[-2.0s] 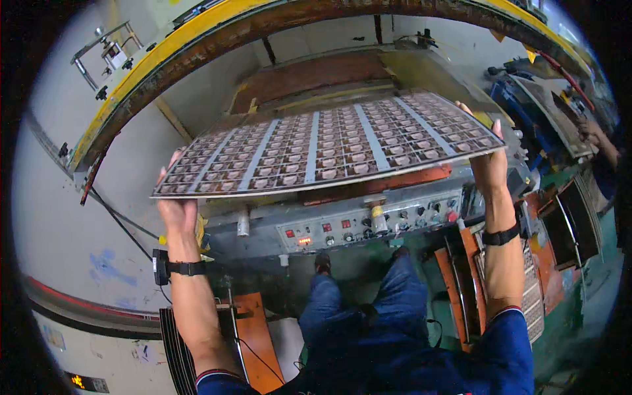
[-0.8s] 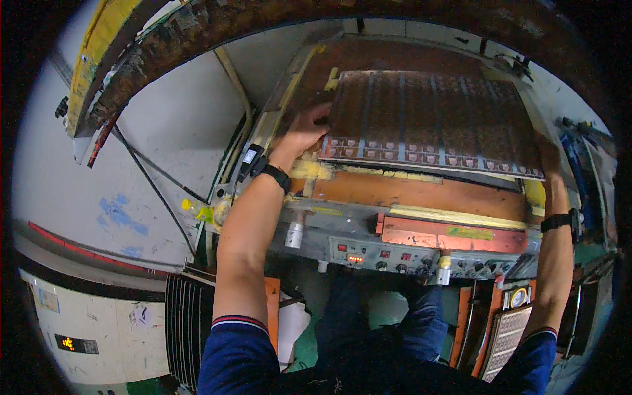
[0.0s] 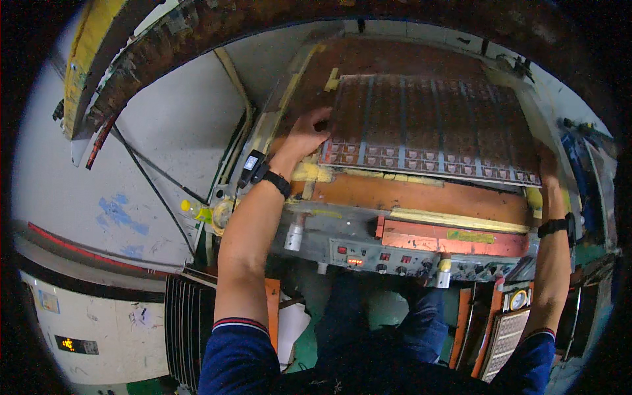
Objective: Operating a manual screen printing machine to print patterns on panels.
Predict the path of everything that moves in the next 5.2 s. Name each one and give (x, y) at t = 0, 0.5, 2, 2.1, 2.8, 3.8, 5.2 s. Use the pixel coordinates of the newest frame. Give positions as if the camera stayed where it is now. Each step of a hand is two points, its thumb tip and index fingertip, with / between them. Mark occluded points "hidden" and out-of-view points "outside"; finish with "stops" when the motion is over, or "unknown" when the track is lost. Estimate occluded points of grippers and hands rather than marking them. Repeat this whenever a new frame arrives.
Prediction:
copper-patterned circuit panel: (508, 343) (508, 343) (508, 343) (508, 343) (508, 343) (526, 381) outside
left hand: (332, 131)/(331, 110) (328, 133)/(329, 110) (311, 162)/(315, 142) (309, 161)/(314, 141) (352, 294)/(362, 289) (392, 314)/(401, 308) (417, 319)/(429, 314)
right hand: (537, 144)/(531, 139) (536, 146)/(530, 142) (536, 170)/(533, 166) (535, 170)/(533, 166) (483, 330)/(494, 322) (477, 345)/(485, 335) (515, 391)/(516, 383)

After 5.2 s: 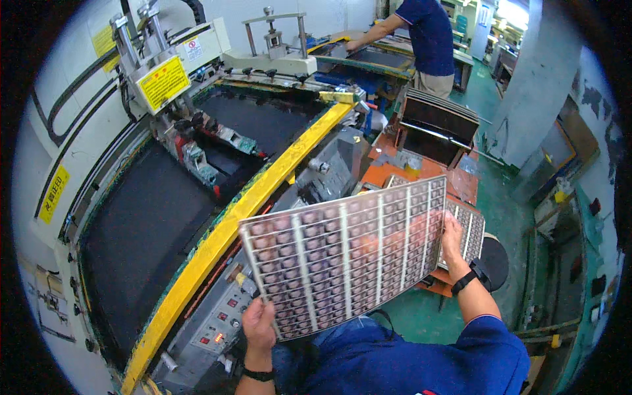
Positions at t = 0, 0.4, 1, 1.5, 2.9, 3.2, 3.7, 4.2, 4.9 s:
copper-patterned circuit panel: (351, 259) (305, 255) (303, 244) (313, 234) stops
left hand: (271, 307)/(275, 296) (216, 352)/(212, 340) (219, 368)/(217, 357) (245, 362)/(246, 356) (262, 347)/(253, 334) stops
right hand: (449, 214)/(442, 211) (407, 196)/(398, 191) (384, 185)/(375, 182) (390, 193)/(378, 188) (375, 196)/(369, 188) stops

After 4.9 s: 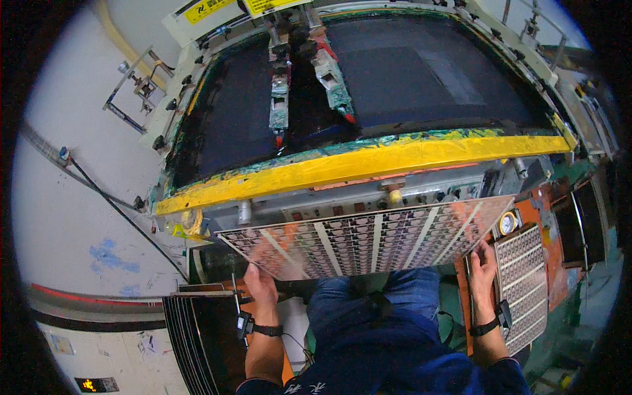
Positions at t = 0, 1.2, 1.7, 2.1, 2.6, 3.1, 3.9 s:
copper-patterned circuit panel: (363, 242) (380, 242) (379, 241) (377, 239) (375, 234) (371, 232) (454, 160)
left hand: (251, 265)/(262, 250) (249, 264)/(261, 248) (249, 264)/(261, 249) (249, 263)/(262, 249) (248, 261)/(263, 249) (247, 260)/(260, 249) (211, 179)/(218, 175)
right hand: (476, 254)/(480, 240) (475, 255)/(478, 241) (476, 255)/(478, 242) (475, 256)/(477, 244) (476, 254)/(477, 242) (475, 251)/(477, 242) (562, 259)/(562, 244)

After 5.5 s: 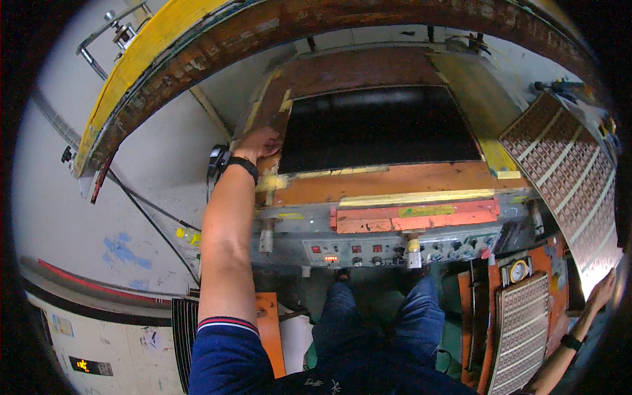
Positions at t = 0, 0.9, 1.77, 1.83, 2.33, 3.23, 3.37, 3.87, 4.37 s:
copper-patterned circuit panel: (373, 125) (351, 127) (230, 195) (216, 203) (179, 221) stops
copper-patterned circuit panel: hidden (575, 181) (496, 122) (469, 111) (391, 112) (389, 120) stops
left hand: (273, 131)/(276, 133) (251, 168)/(254, 165) (158, 272)/(160, 264) (149, 284)/(150, 278) (132, 306)/(133, 301) stops

